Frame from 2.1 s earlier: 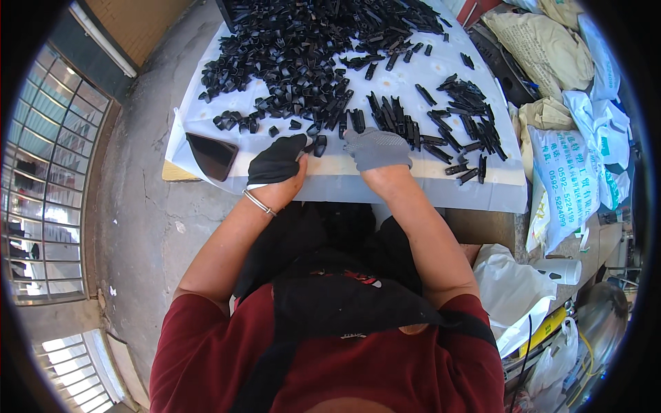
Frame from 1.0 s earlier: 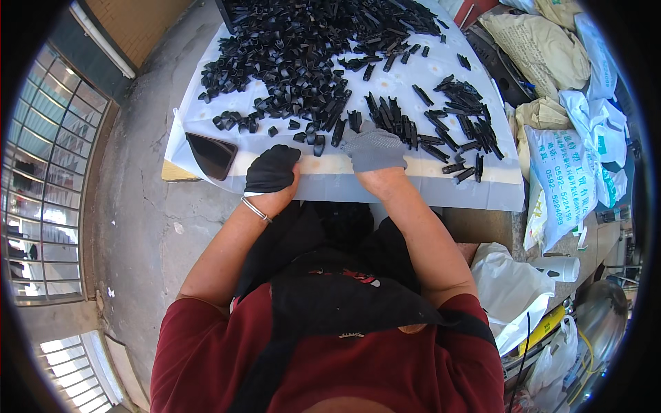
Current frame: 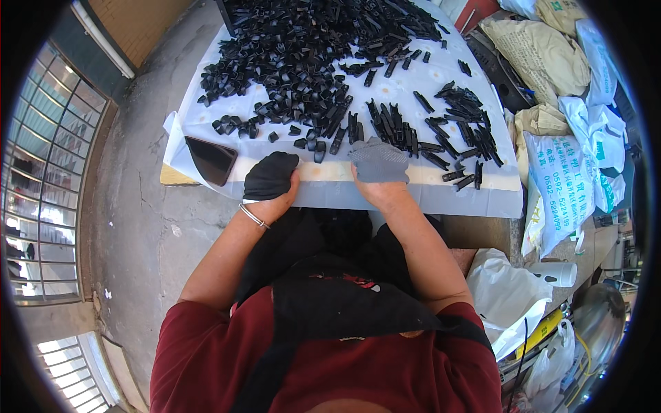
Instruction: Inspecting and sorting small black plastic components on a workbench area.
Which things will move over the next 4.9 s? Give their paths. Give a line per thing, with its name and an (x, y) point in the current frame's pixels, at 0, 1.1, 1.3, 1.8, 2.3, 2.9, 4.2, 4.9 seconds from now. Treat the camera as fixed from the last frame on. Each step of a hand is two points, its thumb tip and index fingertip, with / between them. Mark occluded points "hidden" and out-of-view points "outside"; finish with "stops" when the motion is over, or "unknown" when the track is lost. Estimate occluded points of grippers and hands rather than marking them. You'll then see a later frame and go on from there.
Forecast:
long black plastic clip: hidden hidden hidden hidden (370, 148) (334, 189) (332, 208) hidden
left hand: (294, 172)/(294, 163) (296, 173)/(295, 164) (295, 173)/(295, 164) (292, 171)/(293, 162) (288, 173)/(289, 163) (318, 209)/(330, 201) (314, 188)/(322, 196) (323, 165)/(318, 155)
right hand: (357, 160)/(361, 156) (356, 165)/(358, 155) (358, 164)/(359, 157) (358, 162)/(359, 156) (385, 155)/(380, 141) (337, 197)/(333, 183) (336, 220)/(343, 206) (351, 151)/(349, 143)

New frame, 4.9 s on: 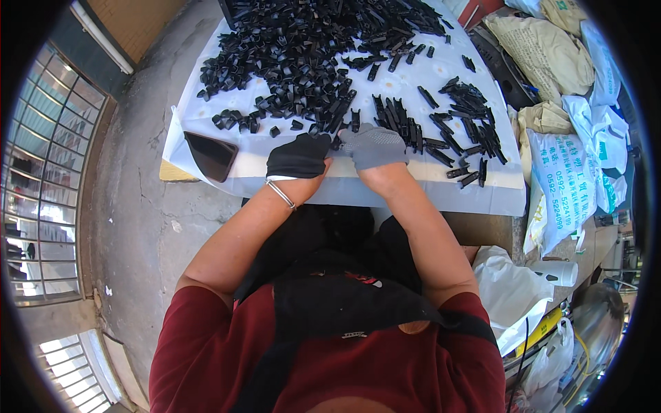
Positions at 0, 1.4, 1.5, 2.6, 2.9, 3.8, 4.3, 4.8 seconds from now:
long black plastic clip: (338, 138) (329, 196) (330, 197) (323, 202) (325, 198) (333, 203) (330, 209) hidden
left hand: (325, 159)/(320, 149) (316, 200)/(324, 184) (316, 190)/(323, 184) (307, 181)/(310, 191) (307, 171)/(310, 186) (308, 178)/(313, 193) (321, 189)/(321, 199) (314, 154)/(311, 140)
right hand: (354, 146)/(352, 138) (326, 207)/(329, 188) (326, 207)/(329, 188) (325, 211)/(331, 199) (323, 207)/(325, 193) (334, 212)/(343, 200) (324, 218)/(328, 202) (366, 135)/(365, 129)

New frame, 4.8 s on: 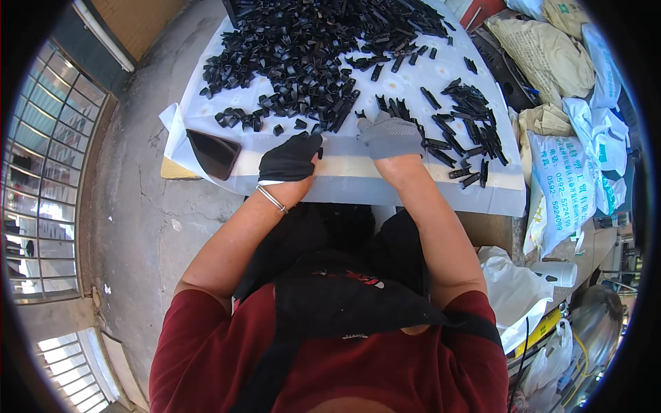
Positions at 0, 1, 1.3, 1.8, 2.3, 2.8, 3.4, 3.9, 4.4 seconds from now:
long black plastic clip: (362, 119) (337, 192) (336, 186) (338, 195) hidden hidden hidden hidden hidden
long black plastic clip: hidden (339, 121) (339, 121) (339, 121) (339, 121) (340, 140) (341, 165) (337, 166) (326, 170)
small curved black plastic cap: (322, 164) (328, 188) (326, 180) (332, 191) hidden hidden hidden hidden hidden
small curved black plastic cap: hidden hidden hidden hidden hidden hidden (308, 145) (313, 157) (318, 170)
left hand: (318, 153)/(314, 139) (328, 181)/(326, 190) (310, 164)/(318, 186) (317, 169)/(323, 184) (327, 192)/(314, 195) (322, 148)/(315, 139) (308, 146)/(302, 145) (319, 171)/(330, 166) (306, 154)/(322, 162)
right hand: (369, 135)/(368, 130) (335, 197)/(336, 182) (339, 198)/(342, 182) (339, 201)/(345, 189) (343, 202)/(350, 190) (340, 139)/(348, 132) (340, 174)/(341, 158) (331, 173)/(334, 169) (326, 182)/(334, 176)

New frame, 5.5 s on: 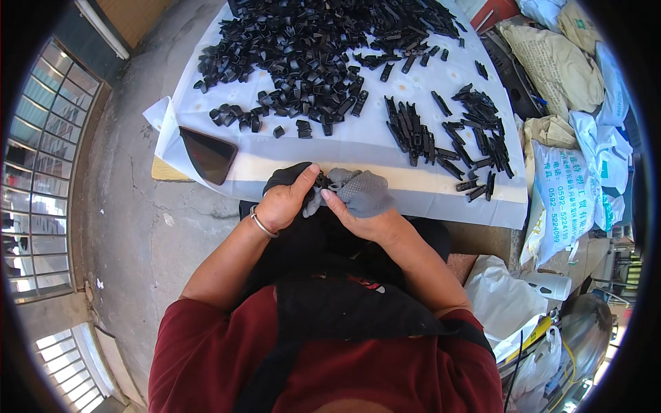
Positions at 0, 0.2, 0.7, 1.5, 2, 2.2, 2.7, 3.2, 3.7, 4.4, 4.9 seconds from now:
long black plastic clip: (325, 183) (328, 189) (325, 193) (340, 200) (342, 207) (344, 210) (342, 219) hidden hidden hidden hidden
long black plastic clip: hidden hidden hidden hidden hidden hidden hidden hidden hidden (357, 174) (336, 202)
small curved black plastic cap: (318, 181) (319, 185) (318, 192) (330, 195) (333, 199) (334, 202) hidden hidden hidden hidden hidden
left hand: (314, 168)/(320, 177) (314, 171)/(319, 179) (313, 178)/(319, 187) (320, 178)/(324, 184) (323, 181)/(330, 186) (323, 182)/(328, 191) (332, 205)/(326, 208) (316, 203)/(321, 205) (308, 199)/(315, 199) (332, 214)/(326, 188) (328, 196)/(327, 194)
right hand: (325, 194)/(332, 181) (325, 200)/(331, 185) (321, 205)/(327, 192) (337, 209)/(344, 189) (342, 215)/(345, 189) (344, 216)/(347, 192) (336, 226)/(342, 214) (356, 154)/(361, 141) (367, 135)/(369, 128) (367, 185)/(367, 174) (339, 217)/(340, 197)

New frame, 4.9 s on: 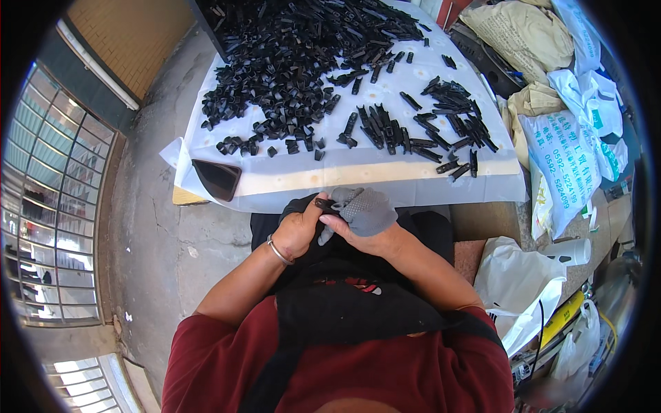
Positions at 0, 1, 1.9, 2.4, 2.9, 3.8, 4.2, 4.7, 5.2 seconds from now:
long black plastic clip: (327, 205) (339, 217) hidden hidden hidden hidden hidden hidden hidden
long black plastic clip: hidden hidden hidden hidden hidden hidden hidden (344, 175) (343, 192)
small curved black plastic cap: (350, 142) (350, 142) (350, 142) (350, 142) (350, 142) (350, 145) (341, 153) (336, 173) (335, 190)
left hand: (320, 201)/(324, 203) (326, 229)/(314, 234) (318, 168)/(313, 151) (325, 203)/(318, 204) (319, 191)/(326, 194) (349, 153)/(338, 139) (338, 158)/(334, 153) (332, 170)/(334, 171) (331, 185)/(333, 194)
right hand: (328, 215)/(328, 199) (340, 220)/(345, 207) (367, 156)/(368, 155) (331, 210)/(335, 199) (346, 218)/(350, 203) (366, 141)/(365, 135) (360, 150)/(360, 148) (344, 187)/(344, 162) (342, 200)/(347, 186)

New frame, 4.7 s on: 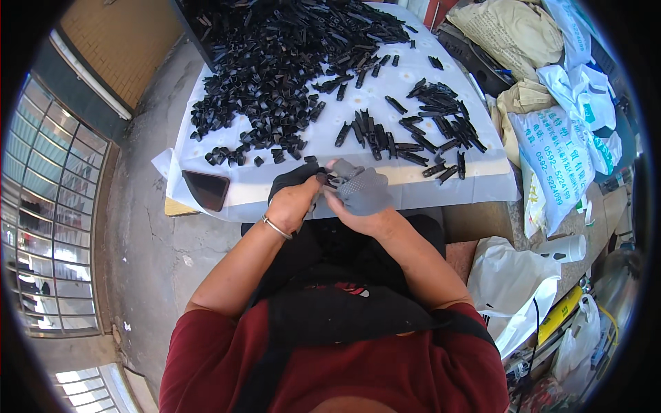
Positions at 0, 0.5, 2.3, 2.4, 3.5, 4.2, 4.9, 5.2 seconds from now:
long black plastic clip: (329, 181) (329, 198) hidden hidden hidden hidden hidden hidden
long black plastic clip: hidden hidden (332, 182) (329, 186) (329, 196) (332, 204) hidden hidden
small curved black plastic cap: (321, 179) (321, 196) hidden hidden hidden hidden hidden hidden
left hand: (318, 176)/(321, 177) (317, 191)/(320, 199) (309, 181)/(311, 181) (313, 183)/(317, 182) (315, 201)/(317, 180) (325, 190)/(325, 195) (300, 160)/(298, 151) (297, 167)/(300, 156)
right hand: (330, 192)/(329, 168) (327, 206)/(332, 191) (343, 190)/(345, 180) (338, 194)/(341, 183) (330, 207)/(334, 193) (331, 211)/(334, 202) (361, 167)/(360, 155) (358, 158)/(369, 153)

